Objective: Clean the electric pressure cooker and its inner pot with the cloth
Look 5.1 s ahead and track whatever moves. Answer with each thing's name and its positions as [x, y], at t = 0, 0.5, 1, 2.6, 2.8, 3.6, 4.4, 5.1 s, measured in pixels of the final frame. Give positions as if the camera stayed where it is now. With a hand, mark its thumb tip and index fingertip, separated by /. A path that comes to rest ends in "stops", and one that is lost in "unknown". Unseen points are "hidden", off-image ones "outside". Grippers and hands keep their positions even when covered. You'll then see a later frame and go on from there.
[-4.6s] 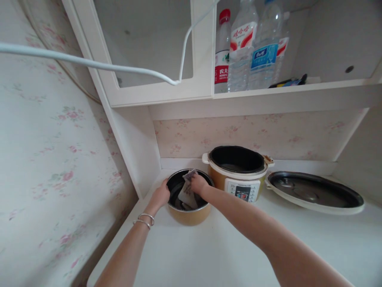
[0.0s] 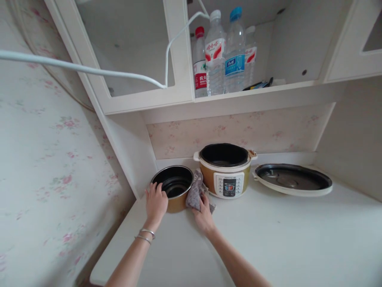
left hand: [161, 192]/[162, 184] [186, 193]/[183, 187] [161, 188]/[165, 186] [175, 187]/[179, 184] [159, 193]/[162, 193] [186, 189]/[190, 184] [172, 194]/[171, 198] [163, 189]/[166, 185]

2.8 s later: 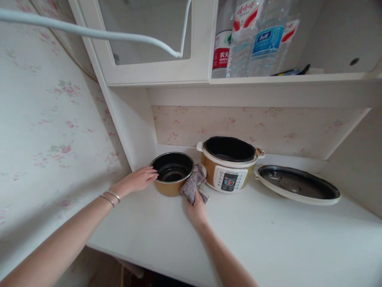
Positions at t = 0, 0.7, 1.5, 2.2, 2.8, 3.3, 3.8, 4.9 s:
left hand: [157, 177]/[160, 177] [185, 176]/[189, 172] [170, 180]/[169, 183] [162, 173]/[165, 170] [173, 178]/[172, 182] [156, 172]/[162, 168] [176, 181]/[174, 184] [151, 174]/[154, 175]

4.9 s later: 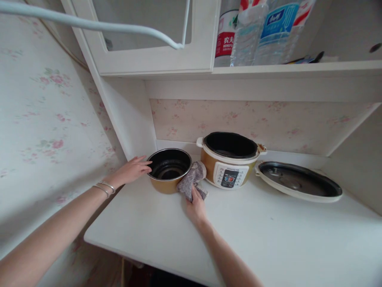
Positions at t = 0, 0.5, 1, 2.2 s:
left hand: [150, 170]/[152, 171] [164, 174]/[165, 178] [188, 172]/[193, 172] [183, 174]/[183, 179]

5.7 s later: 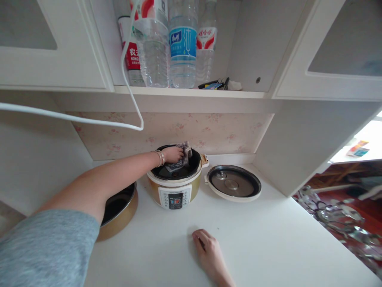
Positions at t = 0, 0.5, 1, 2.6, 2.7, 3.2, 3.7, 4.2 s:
gray patterned cloth: [180, 158] [172, 168] hidden hidden hidden [185, 156] [179, 165] [172, 160]

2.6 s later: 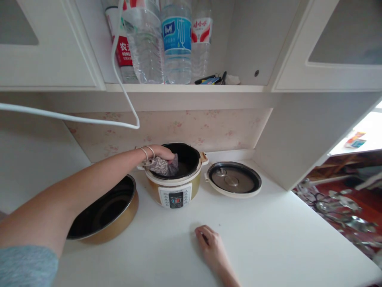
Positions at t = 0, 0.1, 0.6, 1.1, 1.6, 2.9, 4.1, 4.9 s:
gray patterned cloth: hidden hidden [185, 155] [179, 164] [173, 157] [186, 155] [230, 265] [224, 251]
right hand: [198, 230]/[194, 237] [199, 230]/[194, 237] [199, 230]/[195, 236] [198, 231]/[194, 238] [198, 228]/[194, 236] [198, 229]/[195, 236] [240, 228]/[237, 221] [224, 236]/[223, 223]

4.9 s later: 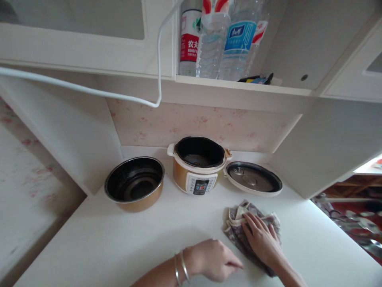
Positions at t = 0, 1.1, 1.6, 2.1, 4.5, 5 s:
gray patterned cloth: [252, 233] [255, 225] stops
gold and black inner pot: [135, 184] [134, 185] [130, 162] [190, 132] [200, 152] [200, 152]
right hand: [243, 226]/[241, 215] [152, 185]/[154, 176] [163, 173]/[162, 157] [213, 143]/[213, 132] unknown

